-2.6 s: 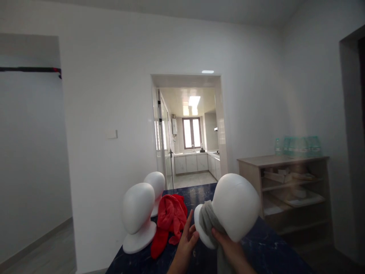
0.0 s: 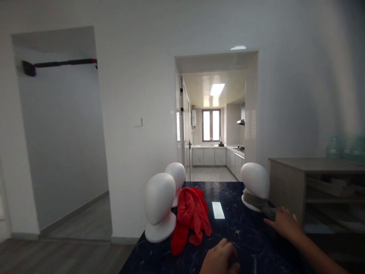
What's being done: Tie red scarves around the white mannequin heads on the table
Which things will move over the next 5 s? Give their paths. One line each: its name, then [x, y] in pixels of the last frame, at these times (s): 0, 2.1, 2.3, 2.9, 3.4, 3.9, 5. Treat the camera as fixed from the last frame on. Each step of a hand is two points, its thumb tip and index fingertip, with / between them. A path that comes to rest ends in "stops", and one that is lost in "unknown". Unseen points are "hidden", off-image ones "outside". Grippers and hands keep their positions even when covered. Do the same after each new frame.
grey scarf: [261, 205] [269, 209] stops
white mannequin head: [160, 204] [181, 199] [223, 214] [234, 216] [229, 219] stops
coral red scarf: [193, 215] [193, 215] [193, 215] [193, 215] [193, 215] hidden outside
left hand: [236, 273]/[239, 260] [185, 224]/[177, 209] [235, 241]/[219, 217] [236, 256]/[226, 226] [205, 230]/[203, 214] unknown
right hand: [265, 218]/[271, 214] [245, 247]/[242, 248] [243, 241]/[238, 226] [244, 236]/[237, 225] [248, 242]/[243, 225] [257, 235]/[254, 229] [176, 243]/[191, 197]

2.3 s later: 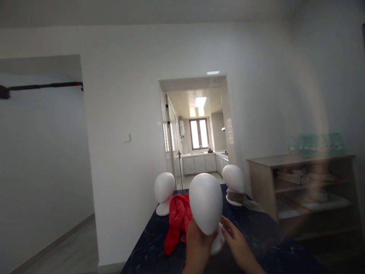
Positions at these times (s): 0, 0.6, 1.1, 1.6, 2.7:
white mannequin head: [206, 209] [216, 210] [212, 213] stops
left hand: [215, 227]/[203, 211] [219, 242]/[211, 219] [194, 226]/[192, 214] unknown
right hand: [222, 226]/[220, 217] [224, 223]/[220, 217] [229, 230]/[225, 217] [236, 222]/[234, 219] [166, 230]/[177, 195]

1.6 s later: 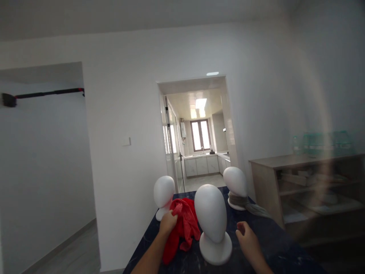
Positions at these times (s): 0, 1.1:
right hand: [238, 230]/[237, 226] [161, 241]/[174, 202]

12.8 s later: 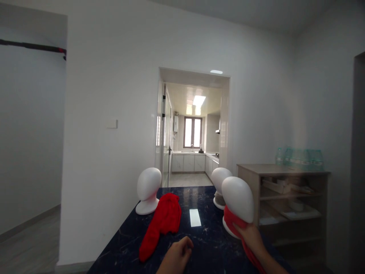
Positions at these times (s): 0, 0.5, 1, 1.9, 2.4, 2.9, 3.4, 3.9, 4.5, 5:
white mannequin head: [148, 189] [148, 189] [148, 189] [148, 189] [148, 188] [150, 183] [197, 215] [193, 216] stops
left hand: [188, 251]/[193, 251] [187, 252]/[192, 250] [167, 238]/[166, 228] [146, 212]/[138, 207] [153, 200]/[144, 200] [155, 198]/[150, 195] [202, 237]/[193, 226] [193, 244]/[185, 223] [174, 235]/[174, 223] [137, 237]/[137, 235]

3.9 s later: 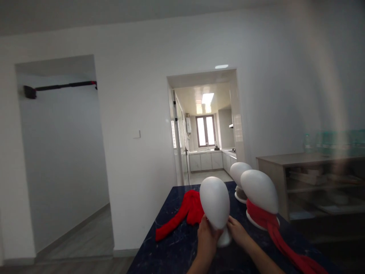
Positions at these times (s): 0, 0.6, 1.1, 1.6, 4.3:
bright red scarf: [188, 211] [188, 211] [188, 209] [178, 213] [183, 234]
left hand: [219, 232]/[209, 214] [201, 225]/[199, 214] [170, 225]/[170, 223] [152, 216]/[154, 218] [179, 198]/[186, 196]
right hand: [224, 220]/[219, 217] [241, 221]/[237, 218] [240, 222]/[237, 218] [242, 218]/[241, 215] unknown

